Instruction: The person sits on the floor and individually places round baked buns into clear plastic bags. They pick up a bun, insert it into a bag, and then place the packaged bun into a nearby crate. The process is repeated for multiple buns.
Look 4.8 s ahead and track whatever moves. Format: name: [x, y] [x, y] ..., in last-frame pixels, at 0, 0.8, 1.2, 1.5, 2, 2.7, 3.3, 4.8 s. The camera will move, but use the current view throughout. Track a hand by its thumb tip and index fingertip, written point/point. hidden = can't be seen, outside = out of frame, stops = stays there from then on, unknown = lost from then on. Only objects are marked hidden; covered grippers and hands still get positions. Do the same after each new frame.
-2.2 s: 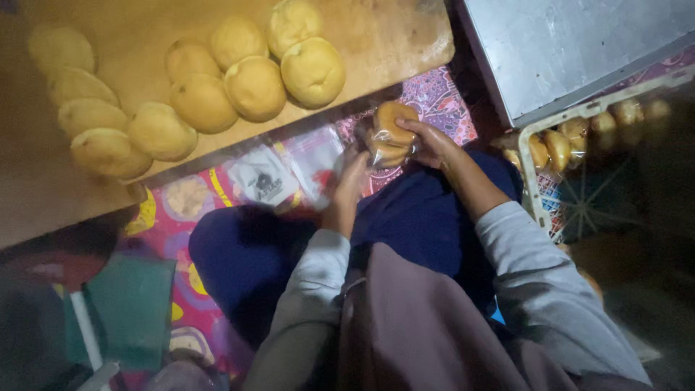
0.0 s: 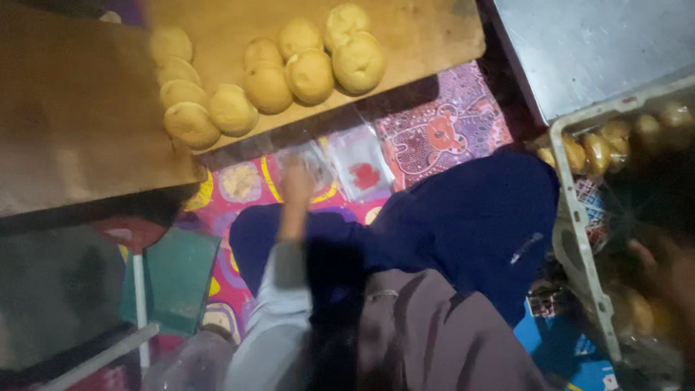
clear bag with red logo: hidden [326, 144] [321, 144] [288, 152] [285, 133] [292, 137] [291, 141] [287, 112]
round golden bun: [309, 76] [309, 76] [309, 76] [309, 76] [309, 76] [309, 76] [313, 83] [303, 120]
left hand: [303, 165]/[296, 155] [317, 151]/[303, 132] [323, 167]/[306, 151] [279, 134]/[274, 132] [274, 123]/[275, 117] [280, 121]/[279, 118] [280, 127]/[277, 121] [311, 160]/[278, 154]
right hand: [638, 218]/[663, 199] [343, 151]/[339, 140] [340, 166]/[324, 139] [356, 66]/[359, 51] outside [356, 67]/[357, 33] [309, 94]/[309, 58] [301, 152]/[305, 113]

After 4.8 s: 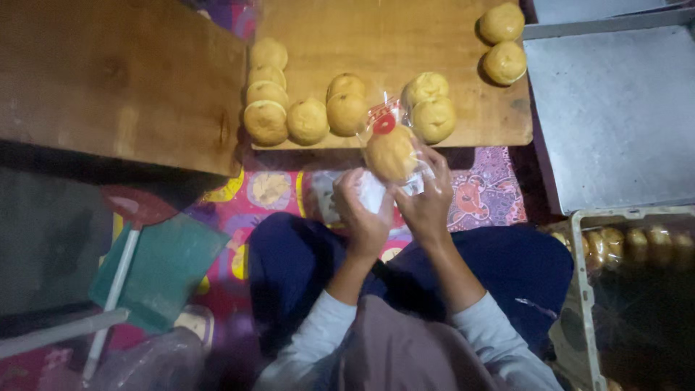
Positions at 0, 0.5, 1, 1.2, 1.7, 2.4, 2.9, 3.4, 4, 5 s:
clear bag with red logo: [391, 141] [363, 171] [326, 215] [306, 267] [292, 285] [304, 295] [277, 259] [372, 246] hidden hidden
round golden bun: [391, 153] [364, 170] [329, 214] [307, 270] [301, 289] [309, 301] [275, 262] [368, 246] hidden hidden
left hand: [392, 190]/[365, 174] [378, 190]/[358, 171] [341, 241]/[335, 226] [293, 260]/[300, 253] [281, 271]/[281, 262] [257, 288]/[277, 276] [256, 290]/[267, 296] [340, 248]/[338, 250] [338, 186]/[335, 182] [357, 171]/[343, 153]
right hand: [388, 179]/[411, 147] [366, 196]/[387, 156] [342, 231]/[340, 199] [312, 260]/[317, 251] [292, 262]/[277, 248] [312, 273]/[309, 272] [306, 254]/[310, 260] [380, 244]/[377, 229] outside [383, 182]/[381, 161]

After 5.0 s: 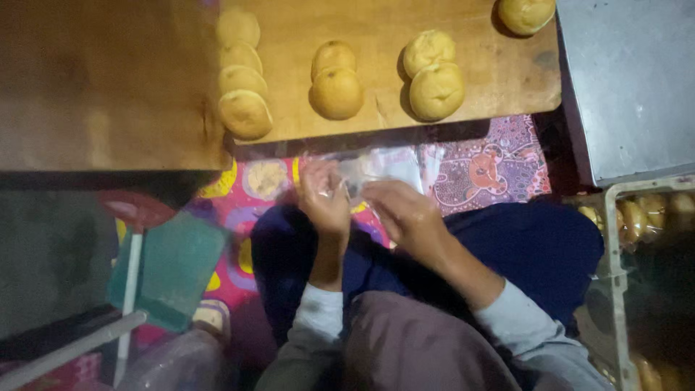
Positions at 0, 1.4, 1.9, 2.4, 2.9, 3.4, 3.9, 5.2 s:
clear bag with brown logo: [350, 182] [270, 192] [286, 201] [296, 192] [275, 308] [292, 312] [299, 294] [310, 291]
round golden bun: [337, 93] [338, 193] [307, 191] [308, 170] [289, 301] [307, 302] [310, 292] [311, 285]
left hand: [342, 174]/[323, 156] [260, 187]/[264, 166] [261, 204]/[296, 160] [343, 218]/[333, 213] [262, 289]/[268, 282] [279, 297]/[280, 287] [265, 293]/[276, 277] [295, 305]/[297, 305]
right hand: [369, 191]/[364, 168] [338, 224]/[350, 170] [316, 227]/[319, 178] [315, 202]/[324, 158] [290, 291]/[295, 282] [299, 254]/[282, 242] [318, 283]/[307, 268] [340, 230]/[341, 243]

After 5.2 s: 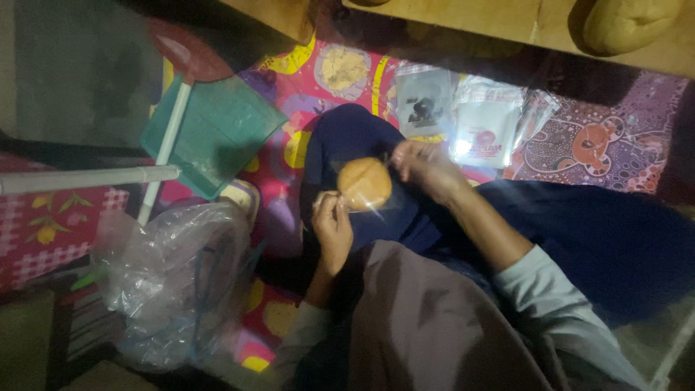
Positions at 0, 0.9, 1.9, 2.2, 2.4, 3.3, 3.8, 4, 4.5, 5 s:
clear bag with brown logo: [365, 187] [535, 149] [534, 157] stops
round golden bun: [364, 184] [539, 154] [534, 157] stops
clear bag with brown logo: [424, 105] [424, 94] outside [412, 11] [388, 28] [396, 36] outside [411, 46] [344, 189] [351, 198]
round golden-brown bun: outside outside outside outside outside [440, 50] [440, 11] [411, 53] [348, 195] [355, 199]
left hand: [339, 197]/[341, 199] [412, 89]/[416, 78] [407, 19]/outside [392, 8]/outside [376, 6]/outside [352, 32]/[372, 7] [446, 88]/[394, 48] [453, 149]/[430, 87] [327, 160]/[335, 153] [331, 178]/[335, 168]
right hand: [413, 141]/[406, 156] [505, 107]/[525, 91] [434, 33]/outside [430, 35]/[421, 21] outside [441, 81]/[472, 29] [432, 63]/[470, 13] [421, 95]/[440, 49] [364, 176]/[366, 168] [395, 131]/[392, 113]

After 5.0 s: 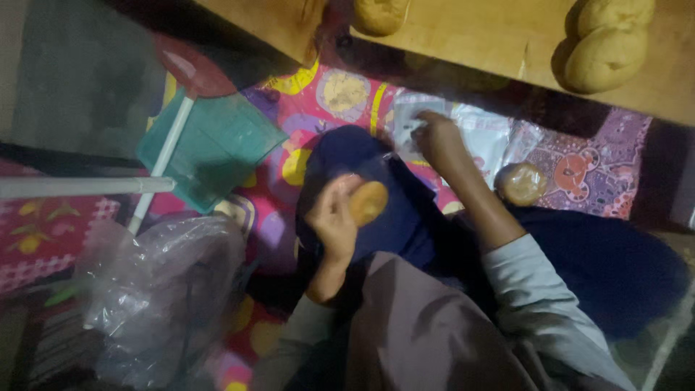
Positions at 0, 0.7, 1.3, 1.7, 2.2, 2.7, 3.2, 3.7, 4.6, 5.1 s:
clear bag with brown logo: [366, 199] [373, 185] [422, 155] [535, 162] [545, 170] stops
round golden-brown bun: [367, 202] [372, 189] [422, 155] [534, 165] [545, 170] stops
clear bag with brown logo: hidden [430, 117] [430, 117] [428, 120] [424, 102] [432, 74] [326, 85] [348, 86] [440, 33] [430, 61]
round cream-filled bun: [380, 13] [380, 13] [380, 13] [380, 13] [380, 13] [380, 13] [389, 1] [425, 125] [429, 61] [417, 72]
left hand: [340, 185]/[344, 176] [339, 177]/[343, 174] [401, 166]/[400, 167] [418, 107]/[419, 100] [425, 101]/[412, 86] [418, 107]/[411, 92] [298, 72]/[312, 68] [317, 81]/[331, 67] [459, 106]/[409, 68] [442, 143]/[436, 117]
right hand: [400, 143]/[397, 126] [387, 162]/[379, 161] [435, 151]/[440, 141] [538, 150]/[550, 142] [447, 97]/[444, 94] [424, 99]/[417, 68] outside [419, 111]/[428, 70] [430, 93]/[467, 33] [420, 102]/[443, 45]

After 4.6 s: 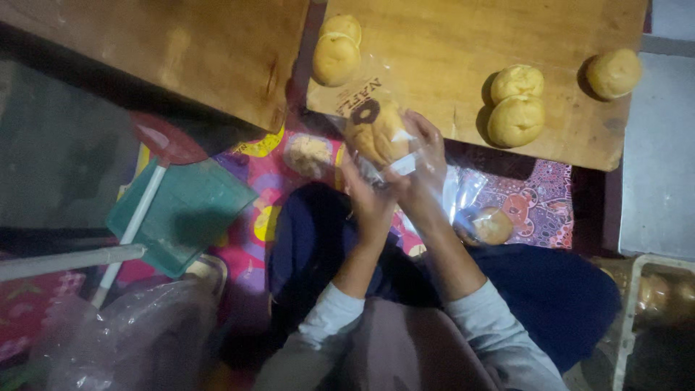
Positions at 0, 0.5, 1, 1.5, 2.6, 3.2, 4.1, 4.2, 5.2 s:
clear bag with brown logo: [375, 122] [369, 144] [321, 252] [323, 252] [326, 275] [348, 241] [346, 207] [402, 186] [485, 158]
round cream-filled bun: [379, 133] [369, 143] [325, 256] [330, 254] [327, 279] [349, 245] [344, 207] [402, 187] [485, 158]
clear bag with brown logo: hidden hidden [381, 170] [381, 170] [381, 170] [381, 170] [381, 170] [381, 170] [368, 152]
left hand: [401, 177]/[357, 145] [393, 207]/[384, 186] [300, 230]/[307, 226] [309, 230]/[310, 224] [311, 245]/[313, 245] [319, 221]/[325, 221] [333, 227]/[332, 228] [377, 200]/[375, 199] [358, 146]/[353, 138]
right hand: [377, 165]/[400, 117] [369, 173]/[383, 126] [331, 248]/[335, 246] [321, 230]/[308, 213] [338, 238]/[340, 241] [350, 203]/[355, 218] [379, 197]/[393, 171] [410, 185]/[426, 168] [383, 159]/[379, 136]

